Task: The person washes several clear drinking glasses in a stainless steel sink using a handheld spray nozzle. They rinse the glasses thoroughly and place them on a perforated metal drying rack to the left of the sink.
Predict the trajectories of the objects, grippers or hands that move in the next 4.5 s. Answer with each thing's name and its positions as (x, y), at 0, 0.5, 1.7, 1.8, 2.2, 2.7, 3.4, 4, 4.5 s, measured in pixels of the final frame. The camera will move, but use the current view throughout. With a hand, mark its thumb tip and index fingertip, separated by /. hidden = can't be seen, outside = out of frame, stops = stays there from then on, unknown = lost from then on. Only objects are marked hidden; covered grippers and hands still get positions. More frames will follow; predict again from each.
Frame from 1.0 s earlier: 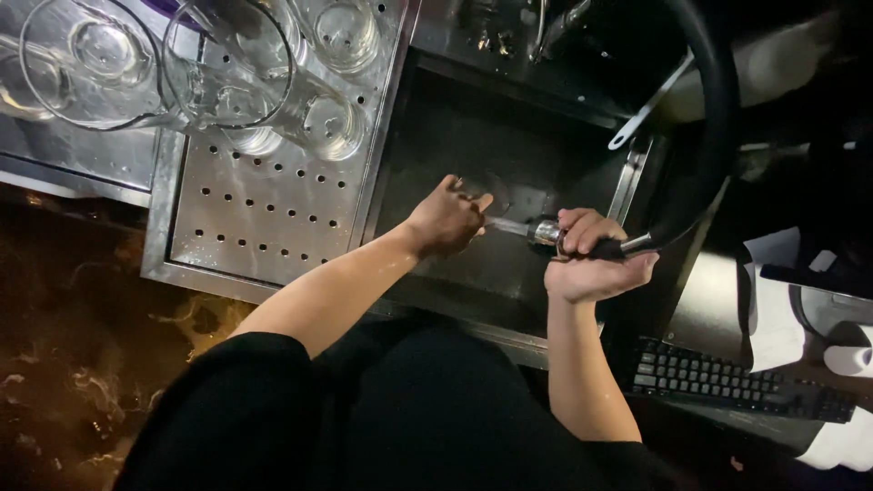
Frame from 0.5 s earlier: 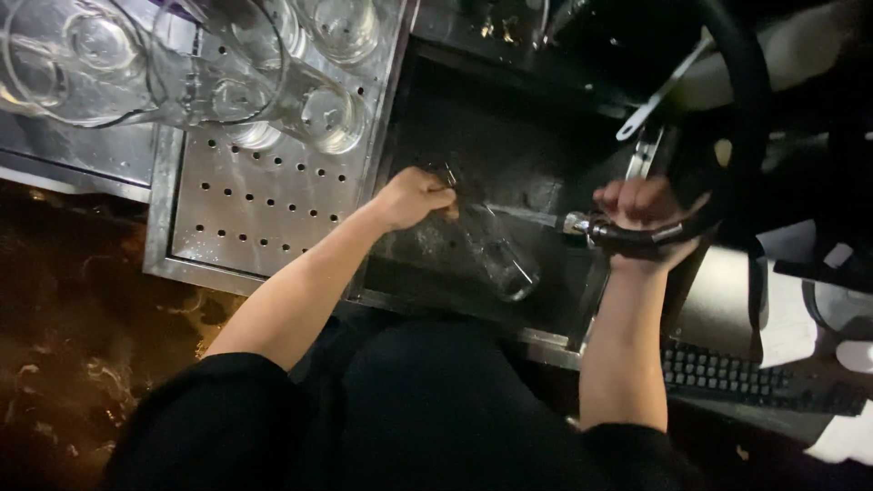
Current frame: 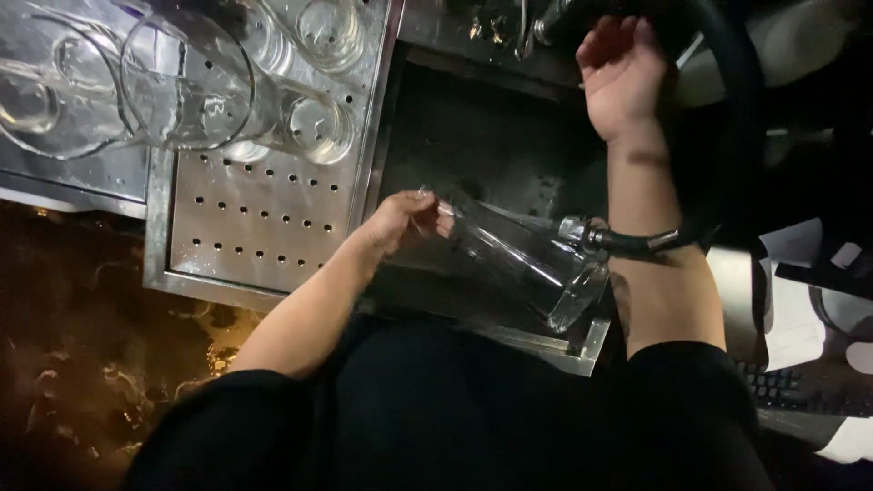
clear glass carafe: (518, 259) (539, 279) outside outside outside outside hidden hidden hidden
left hand: (436, 197)/(444, 209) (448, 212)/(459, 227) outside outside outside (9, 359)/(12, 349) outside outside outside
right hand: (639, 32)/(621, 25) (693, 151)/(665, 146) (366, 264)/(362, 271) (343, 265)/(337, 275) (283, 279)/(276, 287) (215, 315)/(226, 333) outside/(13, 433) outside outside

